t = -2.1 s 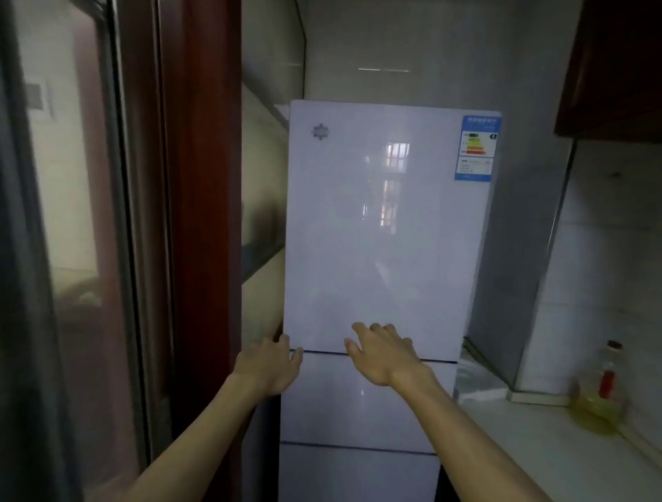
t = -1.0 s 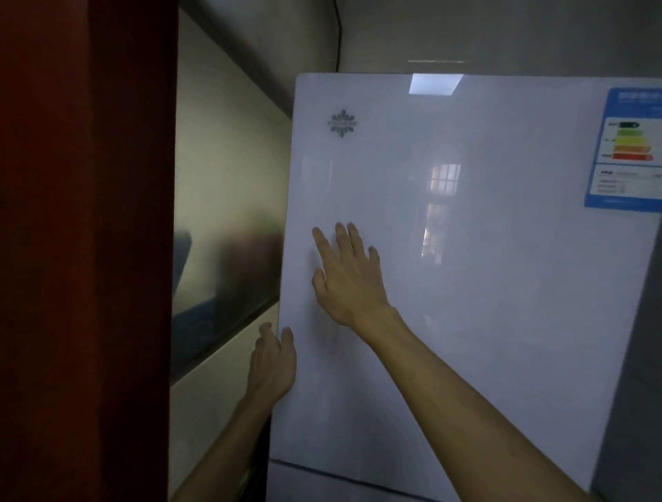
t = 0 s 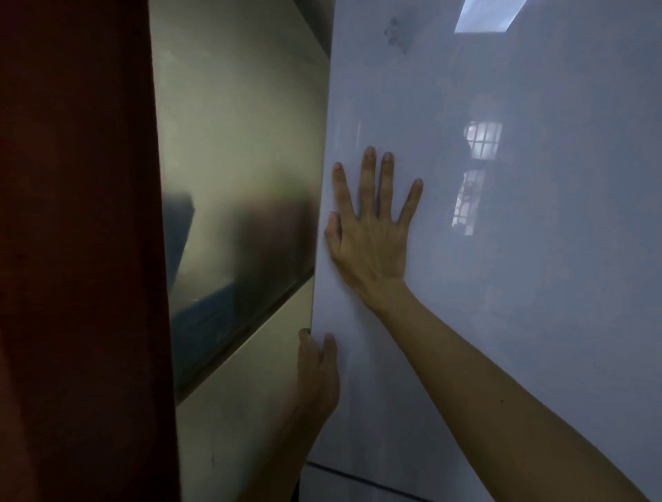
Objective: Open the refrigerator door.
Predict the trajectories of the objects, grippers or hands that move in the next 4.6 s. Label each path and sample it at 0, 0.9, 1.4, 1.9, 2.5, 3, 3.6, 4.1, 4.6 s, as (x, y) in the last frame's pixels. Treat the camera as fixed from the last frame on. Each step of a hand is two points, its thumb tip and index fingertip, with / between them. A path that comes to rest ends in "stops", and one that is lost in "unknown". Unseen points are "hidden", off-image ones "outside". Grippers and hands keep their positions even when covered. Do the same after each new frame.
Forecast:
white upper refrigerator door: (507, 259) (515, 268) (512, 272) (543, 277) outside hidden hidden hidden hidden
left hand: (329, 331)/(309, 325) (331, 332)/(316, 332) (326, 345)/(314, 344) (323, 414)/(302, 397) outside unknown
right hand: (336, 209)/(348, 162) (336, 211)/(347, 164) (332, 214)/(346, 163) (291, 233)/(349, 154) unknown

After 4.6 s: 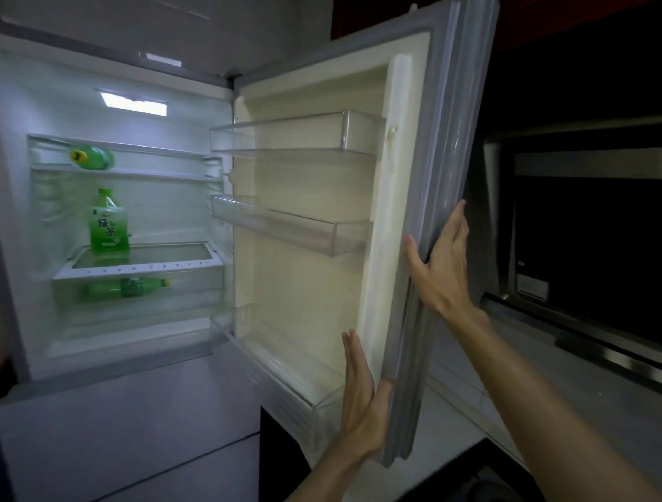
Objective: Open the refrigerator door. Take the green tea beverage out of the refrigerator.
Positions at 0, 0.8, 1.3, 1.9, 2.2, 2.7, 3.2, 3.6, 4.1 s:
white upper refrigerator door: (331, 233) (353, 236) (305, 220) stops
left hand: (387, 372)/(350, 333) (385, 369)/(358, 326) (258, 310)/(242, 286) (53, 311)/(37, 319) (32, 319)/(15, 330) (79, 279)/(60, 290) (101, 269)/(81, 276) (91, 248)/(75, 254) (102, 234)/(88, 235)
right hand: (405, 235)/(465, 198) (413, 234)/(465, 204) (301, 317)/(311, 297) (131, 299)/(146, 290) (110, 303)/(123, 290) (134, 264)/(142, 250) (131, 253)/(137, 243) (137, 235)/(142, 224) (132, 219)/(138, 210)

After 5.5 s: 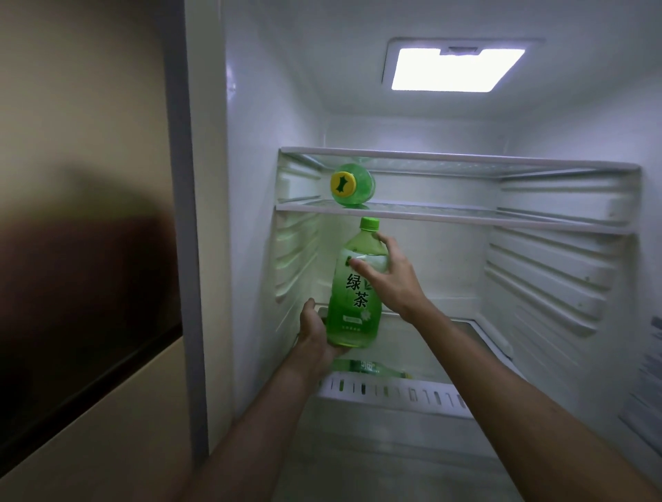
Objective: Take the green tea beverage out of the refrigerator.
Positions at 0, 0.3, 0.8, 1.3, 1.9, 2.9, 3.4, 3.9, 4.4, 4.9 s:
large green tea bottle: (358, 288) (359, 295) (378, 324) (391, 391) outside hidden hidden hidden hidden hidden
green bottle cap: (369, 224) (371, 224) (393, 235) (414, 257) (466, 385) hidden hidden hidden hidden hidden
left hand: (316, 299)/(349, 314) (315, 307)/(349, 324) (320, 333)/(360, 354) (307, 402)/(365, 421) outside unknown
right hand: (347, 258)/(369, 234) (344, 263)/(373, 239) (364, 287)/(395, 248) (374, 347)/(414, 275) unknown

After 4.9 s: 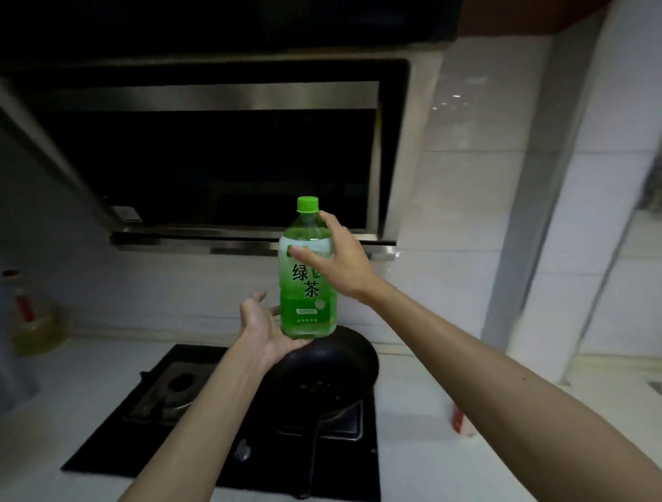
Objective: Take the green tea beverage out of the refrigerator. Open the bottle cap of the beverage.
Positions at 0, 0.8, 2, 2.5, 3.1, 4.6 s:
large green tea bottle: (307, 274) (488, 342) (432, 414) (429, 425) (428, 427) (428, 443)
green bottle cap: (307, 204) (499, 279) (433, 374) (431, 393) (432, 410) hidden
left hand: (272, 290)/(297, 302) (449, 347)/(466, 362) (399, 420)/(414, 429) (413, 437)/(421, 432) (444, 460)/(416, 422) (442, 468)/(422, 434)
right hand: (284, 246)/(309, 214) (483, 321)/(498, 294) (426, 404)/(436, 377) (424, 421)/(433, 395) (424, 438)/(432, 403) (435, 416)/(428, 398)

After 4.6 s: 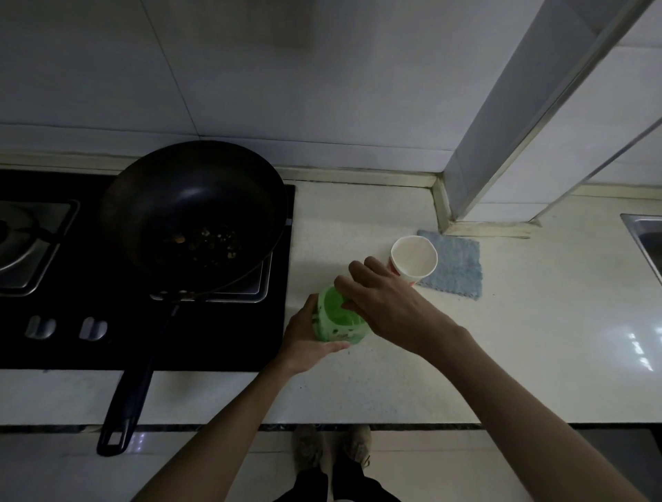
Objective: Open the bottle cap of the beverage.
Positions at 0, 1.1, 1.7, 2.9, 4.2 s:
green bottle cap: hidden (352, 296) hidden (354, 293) (423, 350)
right hand: (347, 305)/(339, 284) (344, 310)/(338, 277) (359, 321)/(336, 295) (338, 291)/(345, 277) (413, 360)/(418, 344)

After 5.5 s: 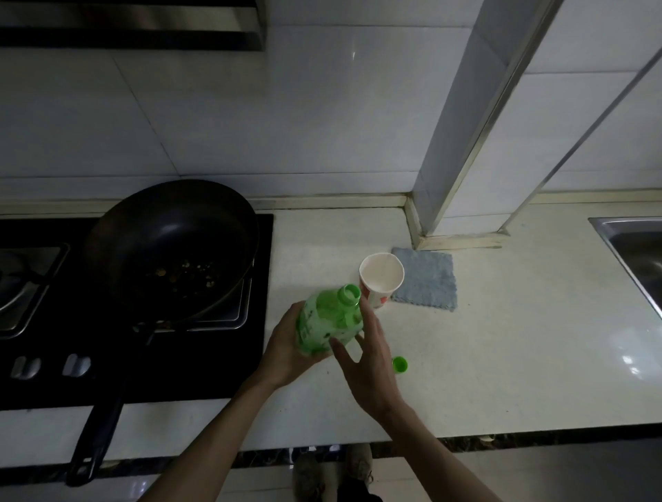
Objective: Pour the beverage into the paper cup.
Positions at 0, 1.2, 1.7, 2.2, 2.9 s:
large green tea bottle: (329, 320) (326, 276) stops
left hand: (335, 351)/(318, 308) (316, 306)/(296, 255) (317, 305)/(299, 254) (311, 300)/(297, 251) (311, 298)/(300, 248)
right hand: (332, 340)/(357, 293) (332, 288)/(345, 266) (334, 285)/(345, 268) (333, 284)/(337, 271) (334, 284)/(336, 274)

